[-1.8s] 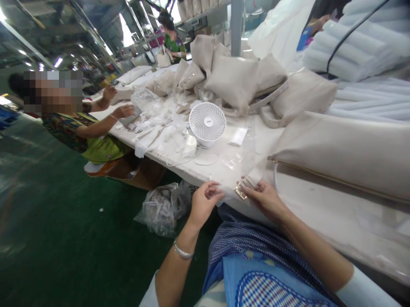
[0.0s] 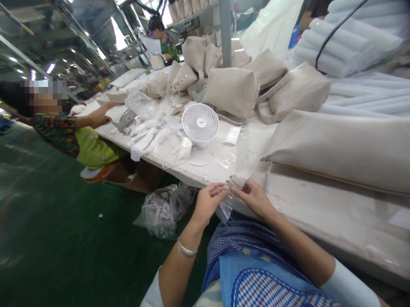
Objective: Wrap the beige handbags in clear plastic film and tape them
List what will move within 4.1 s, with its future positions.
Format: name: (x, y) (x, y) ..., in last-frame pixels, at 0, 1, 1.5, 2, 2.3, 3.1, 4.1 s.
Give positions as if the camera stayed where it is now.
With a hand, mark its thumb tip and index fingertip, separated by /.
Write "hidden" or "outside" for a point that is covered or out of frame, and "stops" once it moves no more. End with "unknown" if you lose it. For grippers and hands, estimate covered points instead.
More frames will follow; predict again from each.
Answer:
beige handbag: (346, 153) (353, 151) (358, 153) (359, 149) (358, 148) (362, 146) (368, 144)
clear plastic film sleeve: (225, 205) (230, 196) (230, 201) (227, 194) (229, 200) (219, 147) (236, 147)
left hand: (229, 192)/(226, 185) (234, 181)/(227, 176) (233, 176)/(227, 172) (235, 173)/(229, 169) (234, 166)/(229, 163) (241, 157)/(236, 146) (249, 153)/(247, 151)
right hand: (231, 188)/(230, 178) (238, 180)/(232, 175) (241, 177)/(238, 188) (250, 176)/(242, 170) (248, 171)/(238, 172) (247, 157)/(242, 153) (255, 154)/(252, 160)

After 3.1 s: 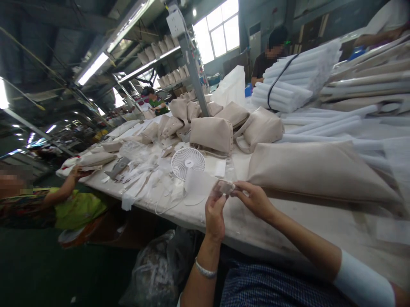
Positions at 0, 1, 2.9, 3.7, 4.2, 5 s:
beige handbag: (313, 171) (318, 168) stops
clear plastic film sleeve: (206, 186) (222, 183) (223, 223) (243, 233) (249, 235) (251, 238)
left hand: (226, 194)/(221, 182) (234, 187)/(232, 185) unknown
right hand: (233, 192)/(229, 188) (239, 188)/(238, 194) (243, 192)/(239, 184) (245, 196)/(240, 198) (245, 196)/(239, 199) (248, 195)/(242, 196)

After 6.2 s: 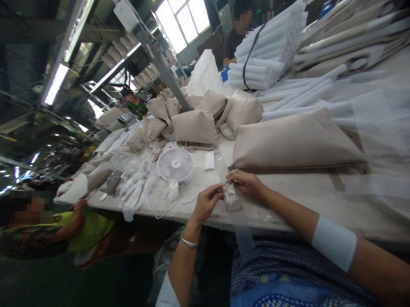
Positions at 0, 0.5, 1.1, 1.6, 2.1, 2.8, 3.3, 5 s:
beige handbag: (293, 142) (294, 142) (296, 141) (296, 139) (297, 135) (287, 138) (284, 142) (314, 122)
clear plastic film sleeve: (238, 218) (217, 212) (211, 206) (201, 185) (207, 178) (218, 178) (221, 181) (221, 181)
left hand: (224, 194)/(224, 187) (226, 189)/(224, 190) (225, 187)/(222, 180) (207, 176)/(202, 173) (220, 162)/(215, 162) (235, 163)/(234, 162) (313, 180)/(309, 174) outside
right hand: (235, 183)/(229, 186) (231, 185)/(228, 188) (229, 180)/(225, 178) (226, 166)/(227, 168) (232, 160)/(223, 153) (292, 159)/(282, 157) outside/(408, 222) (367, 195)/(348, 195)

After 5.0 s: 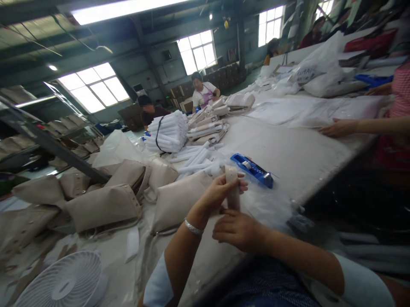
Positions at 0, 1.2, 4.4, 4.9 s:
beige handbag: (183, 200) (187, 222) (185, 203) (187, 203)
left hand: (242, 179)/(244, 176) outside/(203, 293) unknown
right hand: (219, 239)/(215, 241) outside (226, 206)/(220, 209) (228, 208)/(224, 212)

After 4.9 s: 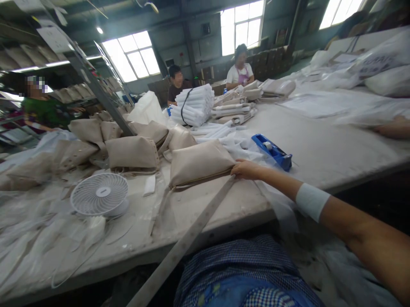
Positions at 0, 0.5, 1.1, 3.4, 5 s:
right hand: (238, 177)/(234, 179) (205, 213)/(192, 202) (186, 230)/(177, 229) unknown

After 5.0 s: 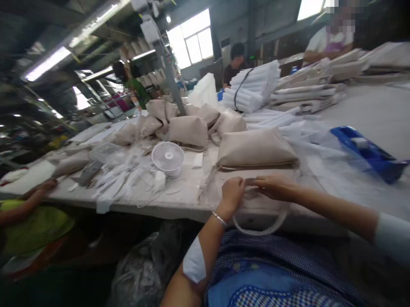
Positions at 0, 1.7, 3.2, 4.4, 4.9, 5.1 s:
beige handbag: (256, 151) (256, 149) (257, 146) (268, 140) (256, 142) (260, 142)
left hand: (245, 181)/(246, 183) (249, 178)/(251, 179) (247, 164)/(245, 157) (283, 157)/(289, 152) (270, 146)/(274, 143) (280, 160)/(284, 155)
right hand: (259, 185)/(255, 185) (260, 178)/(262, 174) (264, 166)/(259, 162) (288, 163)/(280, 164) (294, 157)/(283, 153) (294, 165)/(283, 170)

